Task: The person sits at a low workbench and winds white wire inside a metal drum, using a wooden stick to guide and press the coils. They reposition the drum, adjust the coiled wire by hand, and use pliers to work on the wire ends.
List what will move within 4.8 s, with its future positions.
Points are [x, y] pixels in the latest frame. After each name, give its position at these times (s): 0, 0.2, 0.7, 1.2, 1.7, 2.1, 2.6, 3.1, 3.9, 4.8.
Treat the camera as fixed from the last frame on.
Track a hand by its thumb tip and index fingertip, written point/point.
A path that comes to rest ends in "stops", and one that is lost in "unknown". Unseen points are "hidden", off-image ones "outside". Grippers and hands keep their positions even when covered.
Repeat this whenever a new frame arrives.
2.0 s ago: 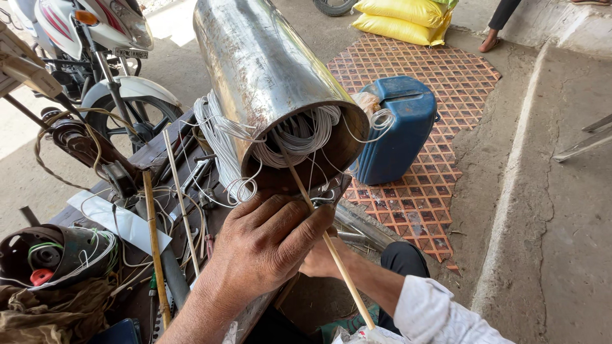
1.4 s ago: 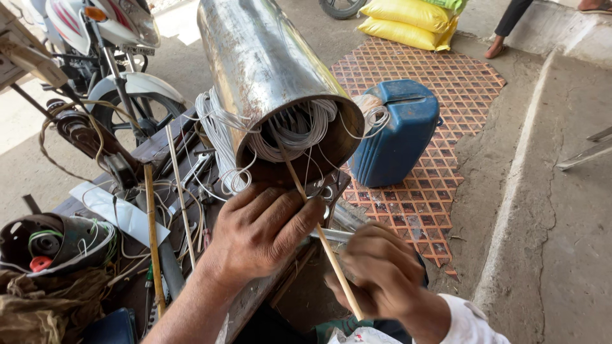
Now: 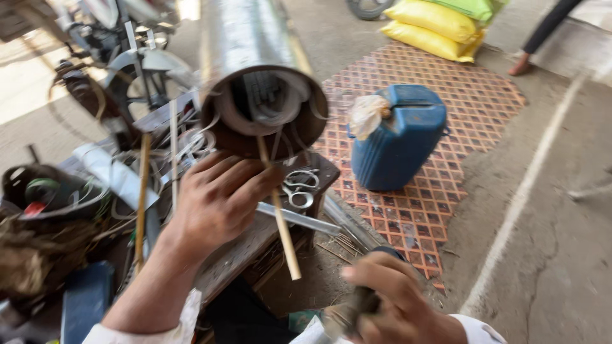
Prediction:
steel drum with white wire windings: [256, 67] [256, 67] [256, 67] [256, 67] [256, 67] [265, 68] [264, 64] [266, 65] [260, 79] [269, 84]
thin wooden stick: [278, 205] [278, 197] [277, 195] [270, 190] [270, 190] [270, 190] [297, 172] [327, 101] [432, 222] [235, 232]
green-handled pliers: [350, 312] [364, 314] [327, 284] [268, 235] [251, 222] [264, 221] stops
dark metal swivel stand with rollers: [251, 161] [260, 161] [262, 160] [269, 165] stops
left hand: [266, 179]/[279, 168] [274, 183]/[280, 168] [267, 181]/[278, 163] [266, 190]/[251, 165] [226, 183]/[189, 151] [245, 161]/[193, 103] [237, 155]/[191, 94] [241, 151]/[192, 93] [235, 152]/[186, 105] [221, 142]/[181, 87]
right hand: [330, 316]/[364, 318] [325, 286]/[364, 260] [322, 272]/[332, 282] [262, 239]/[253, 216] [254, 244]/[248, 211] [297, 210]/[325, 188] [269, 132]/[284, 109] [279, 103]/[286, 90] [438, 230]/[433, 219] [283, 213]/[278, 199]

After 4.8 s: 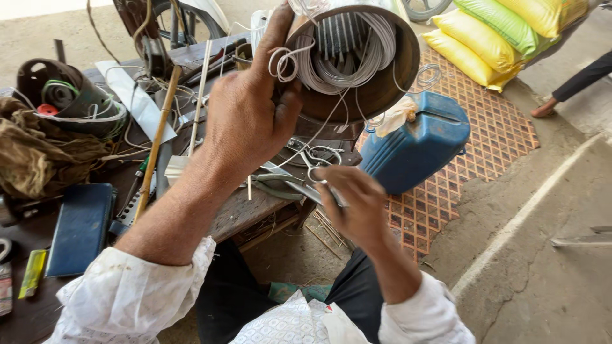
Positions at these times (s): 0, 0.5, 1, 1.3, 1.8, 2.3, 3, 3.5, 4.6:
steel drum with white wire windings: [346, 43] [354, 31] [346, 30] [348, 32] [346, 34] [352, 36] [352, 33] [349, 33] [351, 9]
left hand: [281, 90]/[271, 12] [299, 53]/outside [301, 126]/[326, 76] [300, 104]/[324, 76] [299, 115]/[321, 89] [306, 108]/[327, 90] [304, 114]/[315, 102] [309, 115]/[326, 95] [323, 159]/[329, 118]
right hand: [316, 182]/[316, 166] [377, 114]/[385, 95] [362, 94]/[362, 75] [359, 98]/[361, 80] [345, 100]/[353, 92] [354, 99]/[358, 89] [336, 108]/[346, 94] [341, 108]/[341, 99] [374, 153]/[383, 140]

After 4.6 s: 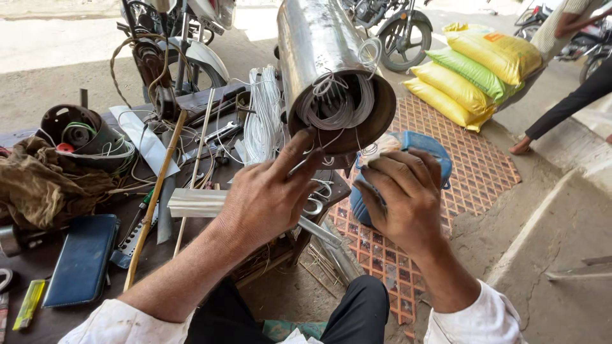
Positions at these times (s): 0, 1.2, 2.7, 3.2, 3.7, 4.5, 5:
steel drum with white wire windings: [332, 72] [336, 63] hidden [329, 64] [317, 51] [306, 59] [319, 60]
loose coil of white wire: [262, 115] [262, 115] hidden [281, 139] [276, 136] [334, 140] [366, 113]
dark metal swivel stand with rollers: [330, 161] [330, 161] hidden [308, 104] [300, 108] [279, 119] [315, 133]
left hand: [313, 188]/[318, 154] [318, 207]/[320, 178] unknown
right hand: [357, 183]/[364, 172] [364, 147]/[347, 116] [412, 135]/[424, 127] [442, 247]/[438, 247] [414, 280]/[412, 282] [369, 271]/[369, 269] [397, 189]/[399, 180]

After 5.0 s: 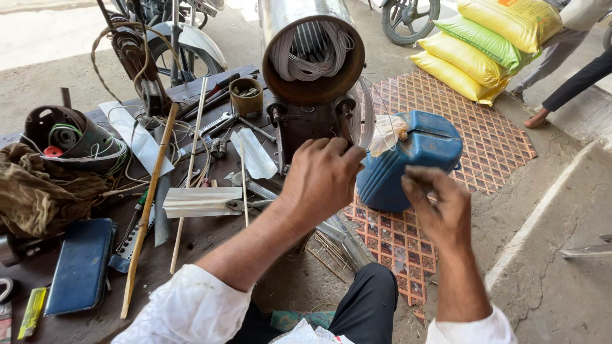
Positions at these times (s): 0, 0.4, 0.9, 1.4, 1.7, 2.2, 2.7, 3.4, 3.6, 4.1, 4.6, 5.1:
dark metal swivel stand with rollers: [311, 124] [311, 131] [312, 135] [303, 133] [295, 136] [300, 137] [302, 135] [303, 134] [303, 134] [299, 134] [297, 134] [305, 132]
left hand: [351, 161]/[356, 151] [298, 71]/[304, 56] [309, 70]/[307, 64] [301, 79]/[299, 76] [301, 80]/[295, 63] [294, 79]/[294, 74] [301, 74]/[305, 50] [310, 74]/[301, 53] [313, 79]/[302, 61] [304, 78]/[302, 66] [305, 83]/[288, 60] [300, 78]/[302, 62]
right hand: [405, 183]/[407, 172] [331, 124]/[334, 113] [321, 121]/[326, 114] [315, 127]/[321, 123] [309, 132]/[315, 126] [312, 132]/[318, 127] [314, 127]/[319, 125] [313, 131]/[321, 126] [313, 130]/[320, 126] [312, 135]/[320, 129] [310, 134]/[318, 128] [315, 128]/[320, 125]

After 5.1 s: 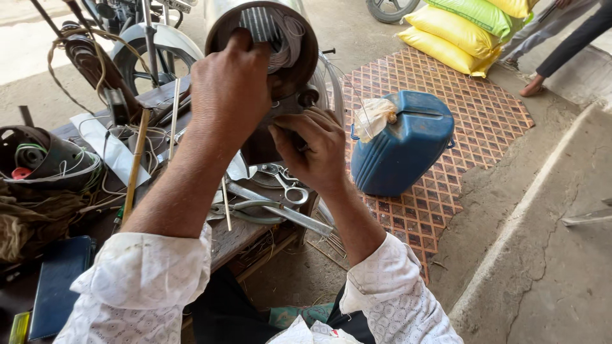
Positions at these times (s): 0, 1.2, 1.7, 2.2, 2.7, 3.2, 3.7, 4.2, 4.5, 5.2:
left hand: [258, 73]/[257, 56] [263, 86]/[241, 63] [256, 74]/[257, 63] [263, 66]/[263, 50] [264, 60]/[264, 49] [275, 75]/[261, 54] [272, 68]/[265, 50] [263, 72]/[265, 47] [263, 70]/[265, 53] [258, 66]/[247, 68]

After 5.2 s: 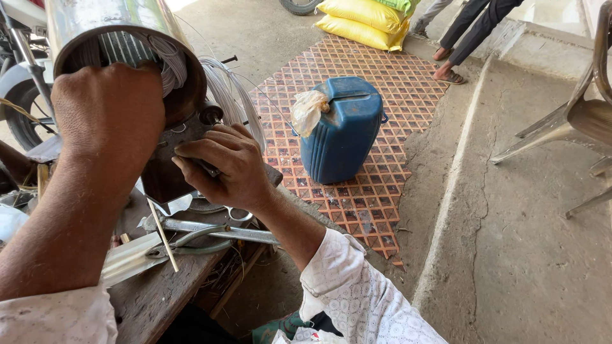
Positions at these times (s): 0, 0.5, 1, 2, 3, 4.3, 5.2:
steel drum with white wire windings: [124, 50] [122, 47] [125, 48] [118, 42] [155, 67] [130, 48] [130, 50]
left hand: [147, 90]/[135, 94] [161, 95]/[135, 79] [159, 95]/[139, 84] [157, 96]/[127, 78] [148, 91]/[150, 82] [157, 99]/[142, 81] [153, 92]/[137, 90]

